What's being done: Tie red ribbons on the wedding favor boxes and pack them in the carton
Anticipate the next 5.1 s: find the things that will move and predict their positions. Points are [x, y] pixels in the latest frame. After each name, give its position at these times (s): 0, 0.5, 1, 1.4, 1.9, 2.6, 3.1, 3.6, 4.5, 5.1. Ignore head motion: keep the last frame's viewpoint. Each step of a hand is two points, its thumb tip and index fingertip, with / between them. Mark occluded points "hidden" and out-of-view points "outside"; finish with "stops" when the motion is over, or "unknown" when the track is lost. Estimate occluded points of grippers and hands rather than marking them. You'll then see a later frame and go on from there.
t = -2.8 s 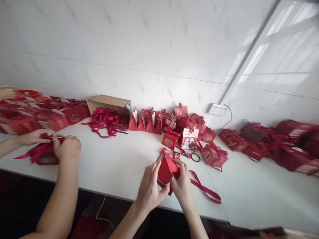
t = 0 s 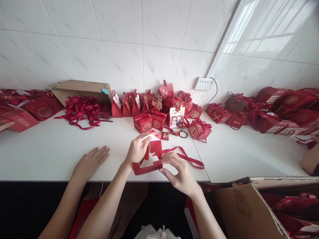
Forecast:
red cardboard favor box with rounded flaps: [149, 158] [153, 158] [153, 162] [156, 165] [157, 168] [157, 136] [159, 137] stops
right hand: [161, 167]/[160, 164] [161, 170]/[158, 170] [161, 168]/[159, 165] [168, 156]/[159, 155] [168, 174]/[161, 158] [165, 139]/[167, 131] [162, 142]/[169, 133] [166, 138]/[167, 132] [171, 137]/[170, 132] [169, 137]/[169, 132]

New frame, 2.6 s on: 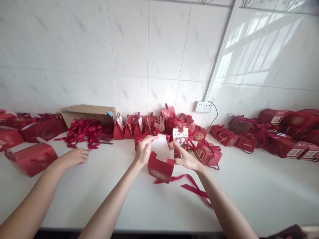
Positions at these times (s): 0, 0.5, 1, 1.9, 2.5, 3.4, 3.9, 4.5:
left hand: [151, 145]/[160, 140] [154, 152]/[163, 148] [159, 156]/[165, 145] [157, 158]/[166, 147] stops
right hand: [171, 162]/[173, 153] [167, 167]/[175, 156] [172, 161]/[173, 154] [178, 161]/[176, 154] [175, 160]/[175, 154] [177, 162]/[176, 155] [176, 161]/[176, 155] [172, 158]/[172, 154]

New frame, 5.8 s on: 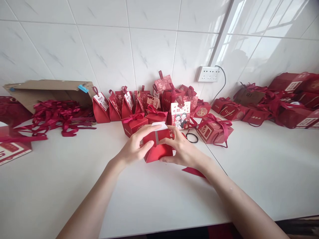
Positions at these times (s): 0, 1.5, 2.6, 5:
red cardboard favor box with rounded flaps: [158, 144] [161, 128] [164, 141] [169, 133]
left hand: [151, 141]/[162, 126] [161, 146]/[145, 118] [160, 157]/[158, 128] [158, 145]/[148, 120]
right hand: [161, 160]/[158, 145] [169, 140]/[180, 122] [168, 139]/[170, 128] unknown

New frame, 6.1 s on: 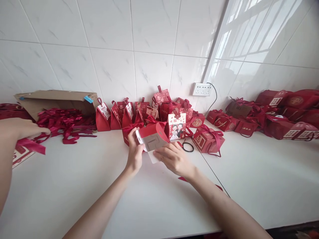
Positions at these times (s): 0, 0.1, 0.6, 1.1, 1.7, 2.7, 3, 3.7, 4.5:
red cardboard favor box with rounded flaps: [154, 139] [154, 139] [157, 141] [159, 141] [142, 170] [154, 198] [156, 201] [150, 218] [150, 218]
large red snack packet: hidden hidden hidden hidden [168, 147] [168, 137] [169, 160] [150, 209] [152, 213]
small orange-red candy packet: hidden hidden hidden hidden hidden [134, 151] [134, 151] [134, 171] [135, 208]
left hand: [145, 142]/[139, 129] [140, 143]/[137, 131] [141, 146]/[146, 140] [146, 143]/[149, 137] [132, 151]/[144, 143] [128, 194]/[160, 161] [133, 198]/[161, 159] [122, 214]/[163, 170] [125, 213]/[162, 170]
right hand: [161, 155]/[153, 154] [161, 155]/[155, 155] [171, 142]/[166, 135] [176, 139]/[168, 137] [164, 171]/[154, 164] [163, 134]/[156, 136] [170, 158]/[162, 156] unknown

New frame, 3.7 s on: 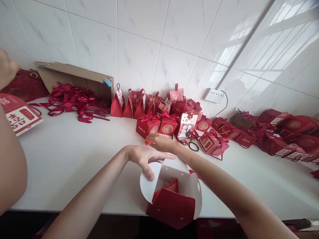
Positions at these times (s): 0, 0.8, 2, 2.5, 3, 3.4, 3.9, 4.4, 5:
red cardboard favor box with rounded flaps: [170, 195] [171, 195] [173, 192] [171, 191] [171, 180] [173, 193] [177, 192] [179, 193] [181, 196]
large red snack packet: [169, 189] [170, 192] [172, 190] [174, 187] [168, 188] [174, 187] [177, 185] [174, 192] [177, 189]
small orange-red candy packet: [156, 156] [160, 185] [164, 188] hidden hidden hidden hidden hidden [169, 194]
small red and gold candy packet: hidden [179, 146] [201, 171] [167, 182] [167, 183] [168, 182] [170, 181] [173, 181] [197, 223]
small dark red candy packet: [185, 141] [185, 141] [185, 141] [184, 140] [190, 147] [200, 158] [193, 181] [187, 196] [179, 214]
left hand: [149, 188]/[178, 160] [152, 187]/[178, 160] [157, 185]/[180, 158] [152, 187]/[178, 157] [148, 191]/[179, 158] [156, 184]/[180, 157] [163, 186]/[182, 155] [164, 192]/[189, 164] [164, 195]/[189, 158]

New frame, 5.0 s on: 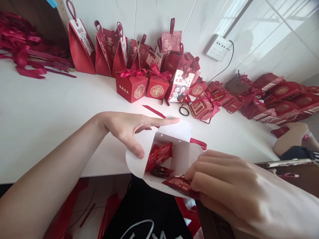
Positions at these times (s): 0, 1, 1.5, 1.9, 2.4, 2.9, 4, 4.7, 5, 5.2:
red cardboard favor box with rounded flaps: [164, 159] [164, 163] [178, 155] [181, 163] [179, 157] [207, 198] [204, 193] [202, 208] [195, 189] [192, 176]
large red snack packet: [161, 153] [159, 159] [211, 148] [190, 155] [172, 160] [208, 189] [183, 179] [191, 199] [195, 196] [190, 183]
small red and gold candy packet: [180, 185] [179, 167] [179, 160] [181, 168] [180, 159] hidden hidden hidden hidden hidden
small dark red candy packet: [162, 172] [167, 164] [169, 160] [170, 165] hidden hidden hidden hidden hidden hidden
left hand: [146, 160]/[177, 121] [147, 168]/[183, 129] [156, 163]/[182, 123] [150, 167]/[187, 131] [150, 160]/[180, 123] [167, 185]/[173, 119] [191, 229]/[197, 146] outside/[172, 146] [183, 220]/[178, 140] [181, 184]/[179, 131]
right hand: [196, 185]/[202, 201] [175, 185]/[177, 190] [246, 160]/[220, 162] unknown

